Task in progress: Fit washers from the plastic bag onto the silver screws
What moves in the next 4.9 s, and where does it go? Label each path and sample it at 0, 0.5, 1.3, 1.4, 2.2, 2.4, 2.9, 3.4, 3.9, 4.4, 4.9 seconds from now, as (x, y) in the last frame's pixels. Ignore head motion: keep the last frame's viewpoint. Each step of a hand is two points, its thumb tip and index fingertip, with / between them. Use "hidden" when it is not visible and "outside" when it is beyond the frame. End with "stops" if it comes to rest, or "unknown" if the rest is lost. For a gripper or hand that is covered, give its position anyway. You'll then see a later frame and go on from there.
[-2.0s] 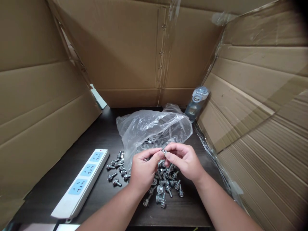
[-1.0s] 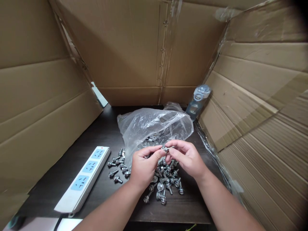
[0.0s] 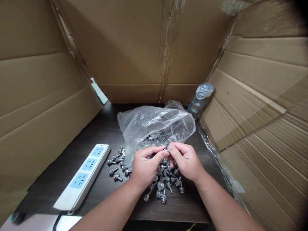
right hand: (168, 148)/(170, 158) (170, 148)/(167, 150) (168, 152)/(167, 149) (168, 149)/(169, 155) (170, 144)/(169, 155) (170, 151)/(169, 148) (169, 150)/(168, 148) (169, 150)/(168, 149) (169, 150)/(167, 149) (170, 146)/(166, 151) (167, 146)/(169, 160)

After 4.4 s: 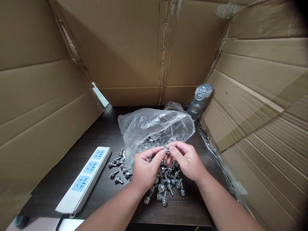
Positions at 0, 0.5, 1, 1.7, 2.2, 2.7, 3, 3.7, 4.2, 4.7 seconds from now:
silver screw: hidden hidden hidden hidden hidden hidden hidden (150, 151) (158, 153) (160, 158)
handful of silver screws: hidden hidden hidden hidden hidden hidden hidden (145, 156) (151, 155) (155, 159)
left hand: (165, 151)/(165, 150) (166, 155)/(170, 150) (164, 154)/(170, 150) (164, 156)/(170, 151) (165, 160)/(174, 152) (165, 160)/(173, 153) (164, 155)/(169, 153) (147, 140)/(154, 142) (150, 141)/(158, 141) (157, 144)/(165, 144)
right hand: (169, 148)/(166, 153) (166, 148)/(168, 161) (166, 154)/(165, 154) (166, 153)/(165, 155) (167, 147)/(172, 162) (168, 144)/(170, 161) (167, 149)/(169, 161) (162, 173)/(165, 176) (165, 159)/(160, 155) (166, 160)/(161, 160)

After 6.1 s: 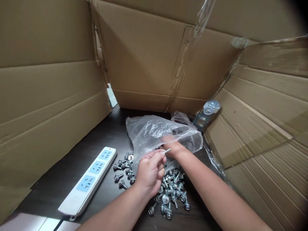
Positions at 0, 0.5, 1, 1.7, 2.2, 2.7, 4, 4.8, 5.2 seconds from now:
silver screw: (167, 151) (164, 149) (168, 150) (168, 150) (168, 152) (173, 155) (177, 159) stops
silver flat washer: hidden (168, 146) (171, 147) hidden hidden (170, 156) (174, 158) stops
left hand: (166, 152)/(164, 153) (164, 151)/(162, 154) (168, 151)/(165, 152) (168, 151)/(165, 157) (168, 152)/(164, 157) (172, 156)/(171, 159) (177, 158)/(173, 166) (173, 160)/(173, 158) (175, 163)/(176, 159)
right hand: (162, 147)/(162, 150) (166, 141)/(163, 141) (174, 151)/(169, 149) (162, 136)/(162, 138) (155, 135)/(157, 137) (183, 157)/(179, 153) (182, 162)/(181, 158) (182, 161)/(181, 158) (182, 161)/(178, 163)

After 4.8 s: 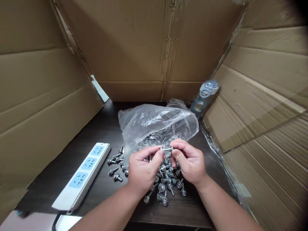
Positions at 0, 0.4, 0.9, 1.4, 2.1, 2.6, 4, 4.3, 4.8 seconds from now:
silver screw: (167, 149) (167, 150) (170, 155) (169, 153) (167, 151) stops
silver flat washer: (163, 149) (164, 150) (170, 155) (169, 154) (165, 151) stops
left hand: (163, 151)/(164, 149) (164, 154)/(166, 151) (167, 161)/(172, 152) (166, 156)/(170, 158) (164, 154)/(166, 152) (163, 154)/(165, 150) (164, 150)/(165, 146) stops
right hand: (173, 152)/(170, 149) (173, 151)/(169, 154) (173, 146)/(176, 162) (173, 149)/(170, 160) (173, 145)/(167, 149) (172, 148)/(166, 149) (183, 141)/(168, 149) (169, 154)/(167, 156) (170, 157)/(169, 148)

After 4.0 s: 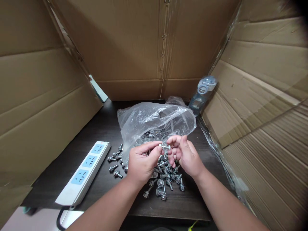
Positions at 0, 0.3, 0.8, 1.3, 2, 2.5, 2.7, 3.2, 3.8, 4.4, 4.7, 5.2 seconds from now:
right hand: (179, 137)/(166, 146) (165, 150)/(164, 152) (167, 153)/(166, 144) (167, 154)/(166, 144) (168, 145)/(168, 158) (168, 146)/(168, 157) (169, 146)/(166, 145) (169, 148)/(166, 145) (167, 152)/(167, 147) (167, 148)/(166, 155) (166, 153)/(166, 147) (167, 153)/(167, 146)

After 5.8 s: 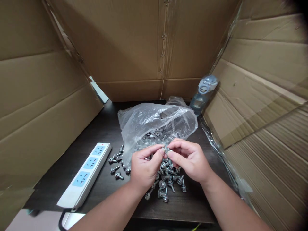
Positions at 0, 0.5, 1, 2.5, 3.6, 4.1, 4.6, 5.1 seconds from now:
left hand: (163, 150)/(165, 147) (163, 149)/(164, 147) (162, 150)/(164, 146) (165, 151)/(165, 149) (166, 151)/(168, 148) (167, 152)/(168, 147) (168, 151)/(170, 147) (169, 153)/(171, 149)
right hand: (168, 153)/(167, 153) (168, 152)/(167, 155) (167, 154)/(167, 151) (167, 151)/(168, 157) (171, 144)/(170, 159) (170, 144)/(170, 156) (170, 146)/(170, 157) (170, 147)/(170, 158)

